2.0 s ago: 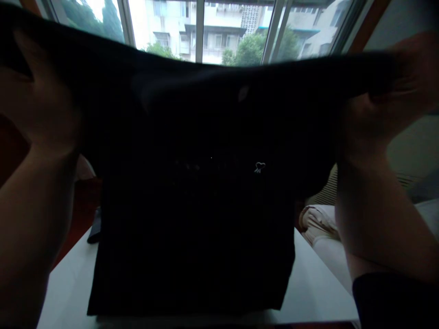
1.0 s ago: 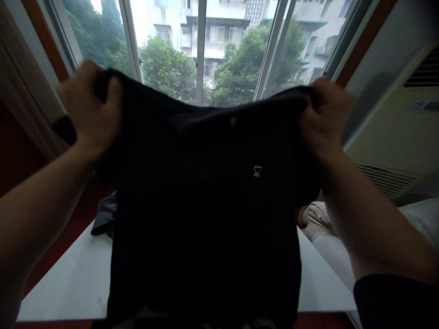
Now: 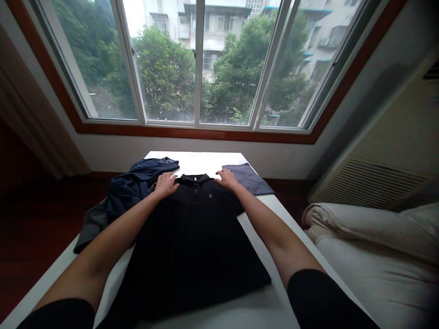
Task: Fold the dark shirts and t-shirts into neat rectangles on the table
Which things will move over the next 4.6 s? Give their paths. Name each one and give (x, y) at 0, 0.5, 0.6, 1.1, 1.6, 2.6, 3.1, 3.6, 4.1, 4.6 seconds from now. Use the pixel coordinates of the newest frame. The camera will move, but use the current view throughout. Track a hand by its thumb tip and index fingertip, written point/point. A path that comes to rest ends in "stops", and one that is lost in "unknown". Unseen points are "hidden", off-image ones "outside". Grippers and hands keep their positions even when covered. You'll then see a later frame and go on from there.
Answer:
black polo shirt: (195, 236) (195, 232) (196, 229) (197, 220) (194, 220) (193, 218) (193, 221) (196, 233) stops
left hand: (179, 184)/(176, 175) (188, 195)/(185, 187) unknown
right hand: (215, 179)/(217, 173) (207, 192)/(210, 185) (208, 189)/(211, 183) (224, 189)/(223, 189) (246, 242)/(246, 241) (250, 237)/(239, 228) (251, 251)/(243, 236) (266, 273)/(273, 279) (212, 197)/(212, 192) (205, 188)/(209, 181)

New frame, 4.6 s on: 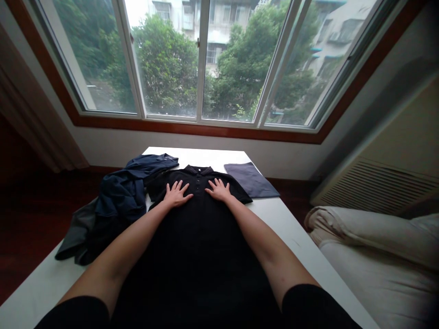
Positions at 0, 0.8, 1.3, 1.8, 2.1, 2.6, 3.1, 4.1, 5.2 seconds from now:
black polo shirt: (197, 233) (196, 235) (195, 237) (201, 236) (204, 234) (204, 234) (200, 232) (200, 227) (193, 224)
left hand: (193, 195)/(188, 185) (225, 210)/(225, 197) (231, 213)/(229, 199) (229, 189)/(228, 184) (235, 192)/(232, 184) (223, 186)/(225, 183) (233, 197)/(234, 191) (221, 196)/(221, 187) (161, 176)/(155, 171)
right hand: (205, 190)/(210, 182) (241, 191)/(245, 193) (246, 175)/(249, 177) (247, 186)/(251, 183) (243, 175)/(246, 174) (226, 177)/(227, 179) (236, 178)/(239, 177) (225, 174)/(225, 171) (205, 176)/(207, 173)

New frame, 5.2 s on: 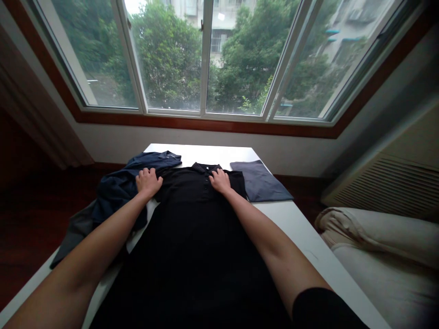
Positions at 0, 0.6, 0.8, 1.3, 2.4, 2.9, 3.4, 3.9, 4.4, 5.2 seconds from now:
left hand: (162, 177)/(155, 171) (156, 174)/(153, 173) (161, 173)/(156, 166) (178, 179)/(179, 175) (186, 180)/(179, 172) (187, 181)/(180, 173) (189, 207)/(186, 193) (227, 325)/(242, 281) outside (167, 323)/(180, 279)
right hand: (209, 177)/(211, 173) (166, 190)/(171, 180) (166, 187)/(171, 179) unknown

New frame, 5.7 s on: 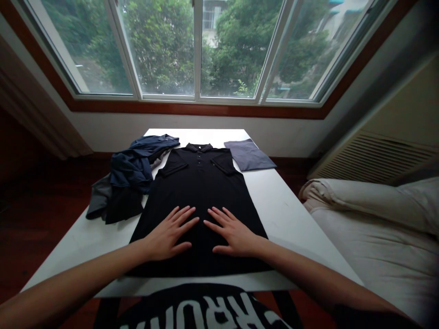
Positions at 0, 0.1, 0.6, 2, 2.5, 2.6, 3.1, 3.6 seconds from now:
black polo shirt: (199, 197) (199, 197) (199, 197) (198, 199) (197, 198) (197, 198) (192, 200) (187, 198)
left hand: (188, 248)/(198, 221) (186, 238)/(194, 213) (178, 203)/(179, 188) (268, 251)/(262, 250) (252, 244)/(254, 240) (245, 243)/(247, 241) (213, 256)/(213, 253) (208, 254)/(209, 248)
right hand: (218, 256)/(206, 224) (219, 256)/(207, 225) (228, 191)/(227, 179) (230, 153)/(230, 152) (225, 147)/(226, 146) (222, 145)/(224, 144) (206, 142)/(207, 141) unknown

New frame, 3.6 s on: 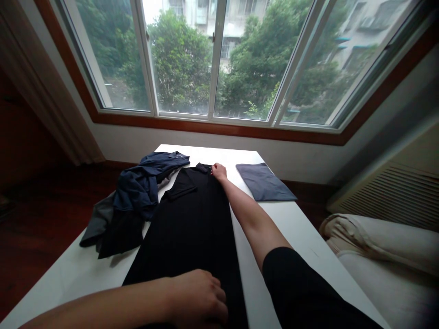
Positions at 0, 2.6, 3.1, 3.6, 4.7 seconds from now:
black polo shirt: (192, 228) (202, 226) (202, 226) (203, 222) (203, 222)

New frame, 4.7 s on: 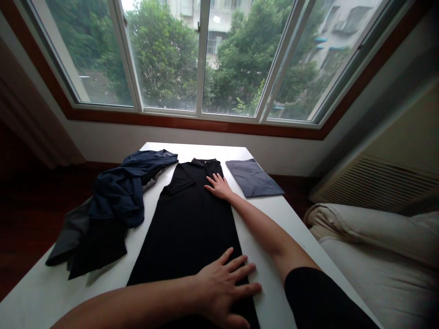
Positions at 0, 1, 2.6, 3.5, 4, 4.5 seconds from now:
black polo shirt: (194, 222) (195, 220) (213, 219) stops
left hand: outside/(266, 288) (176, 174)/(174, 167) unknown
right hand: (205, 187)/(208, 177) (128, 295)/(130, 281) (214, 305)/(203, 305) (194, 284)/(184, 249) (195, 322)/(178, 287) (192, 309)/(178, 280)

